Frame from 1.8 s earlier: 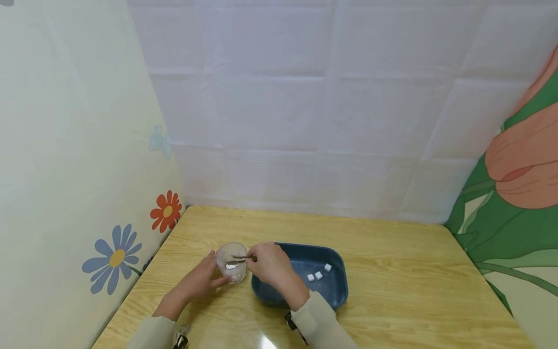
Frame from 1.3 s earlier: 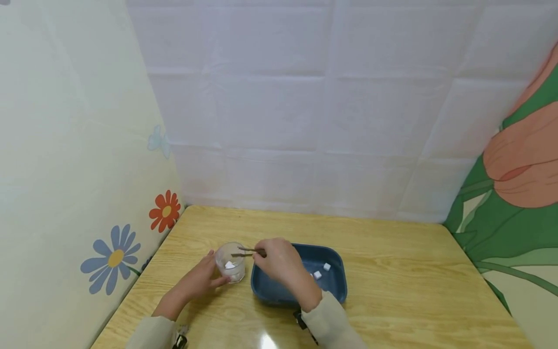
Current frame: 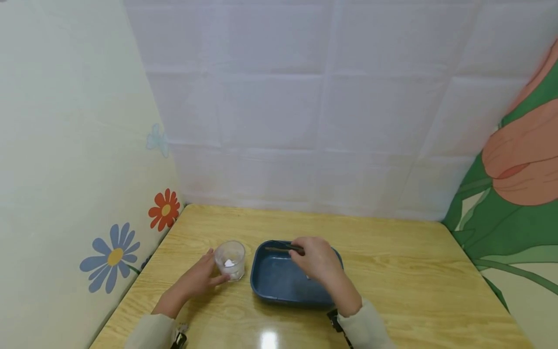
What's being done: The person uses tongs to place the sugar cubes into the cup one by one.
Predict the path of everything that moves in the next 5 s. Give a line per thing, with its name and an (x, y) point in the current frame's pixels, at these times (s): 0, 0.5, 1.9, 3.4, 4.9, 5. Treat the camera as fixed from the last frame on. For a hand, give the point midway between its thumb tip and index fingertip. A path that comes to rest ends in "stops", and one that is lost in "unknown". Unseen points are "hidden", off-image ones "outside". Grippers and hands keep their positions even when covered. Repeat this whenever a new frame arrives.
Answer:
dark metal tongs: (286, 248) (300, 250) (328, 256) (336, 263) stops
right hand: (290, 252) (307, 255) (331, 262) (342, 270) stops

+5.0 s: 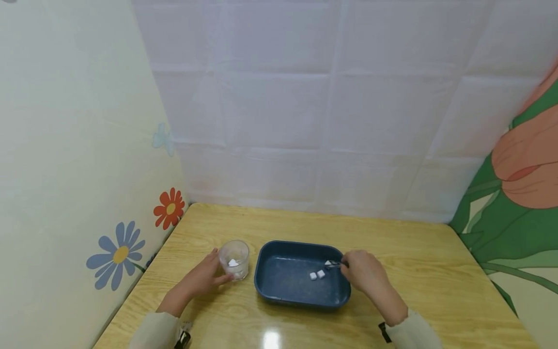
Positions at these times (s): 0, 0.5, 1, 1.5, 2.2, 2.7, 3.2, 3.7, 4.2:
dark metal tongs: (338, 264) (332, 262) (326, 261) (315, 261) (301, 259) (292, 257) (283, 255) (274, 254) (260, 252)
white sugar cube: (328, 263) (319, 260) (313, 260) (301, 259) (287, 257) (278, 255) (269, 254) (259, 253) (246, 249)
right hand: (344, 271) (338, 267) (331, 268) (320, 267) (306, 265) (298, 262) (289, 261) (279, 258) (266, 257)

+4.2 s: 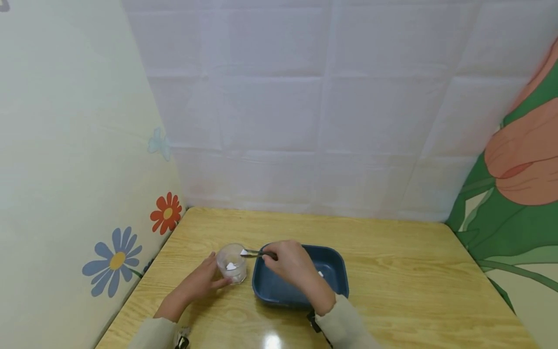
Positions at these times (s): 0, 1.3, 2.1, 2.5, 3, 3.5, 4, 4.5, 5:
dark metal tongs: (257, 254) (243, 257) (242, 259) (241, 260) (242, 260) (250, 253) (262, 250) (276, 249) (286, 251)
white sugar cube: (243, 252) (228, 258) (227, 260) (226, 261) (227, 265) hidden hidden hidden hidden
right hand: (263, 259) (247, 262) (245, 264) (244, 264) (244, 264) (254, 258) (265, 256) (279, 254) (291, 257)

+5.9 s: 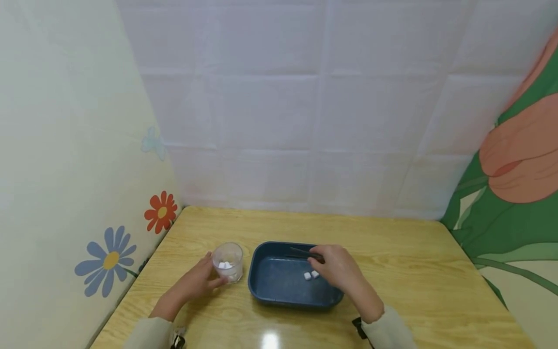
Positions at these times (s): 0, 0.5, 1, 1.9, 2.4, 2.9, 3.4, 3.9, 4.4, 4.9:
dark metal tongs: (305, 254) (310, 250) (317, 252) (323, 258) (324, 263) (325, 266) (327, 266) (326, 268) (325, 265) (323, 260)
white sugar cube: (315, 273) (315, 273) (315, 273) (315, 273) (315, 273) (315, 273) (315, 273) (314, 270) (314, 267) (311, 260)
right hand: (310, 260) (315, 257) (321, 258) (327, 265) (330, 270) (332, 272) (333, 273) (332, 275) (331, 272) (329, 266)

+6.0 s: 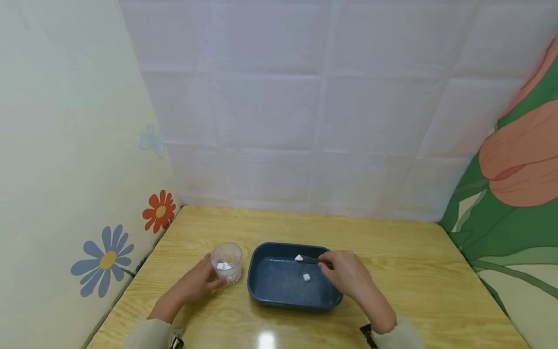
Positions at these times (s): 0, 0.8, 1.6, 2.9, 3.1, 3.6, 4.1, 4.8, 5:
dark metal tongs: (314, 260) (297, 255) (282, 252) (256, 250) (254, 251) (246, 255) (242, 258) stops
white sugar cube: (299, 258) (281, 253) (266, 249) (239, 248) (237, 249) (231, 254) (227, 257) stops
right hand: (320, 267) (303, 261) (288, 257) (261, 256) (258, 256) (252, 260) (246, 262) stops

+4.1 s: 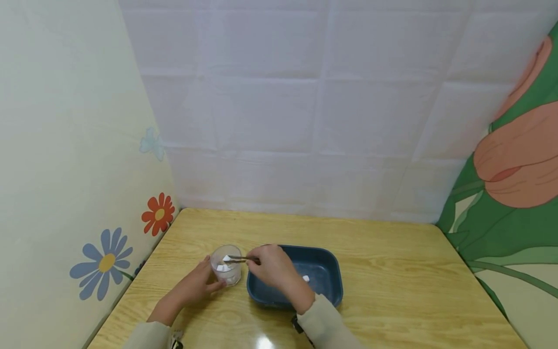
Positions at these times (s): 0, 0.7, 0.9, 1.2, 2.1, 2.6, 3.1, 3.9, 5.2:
dark metal tongs: (242, 259) (239, 260) (239, 260) (239, 261) (239, 262) (239, 260) (250, 254) (277, 254) (302, 257)
right hand: (246, 264) (243, 265) (243, 265) (243, 266) (243, 266) (243, 265) (254, 261) (282, 260) (306, 264)

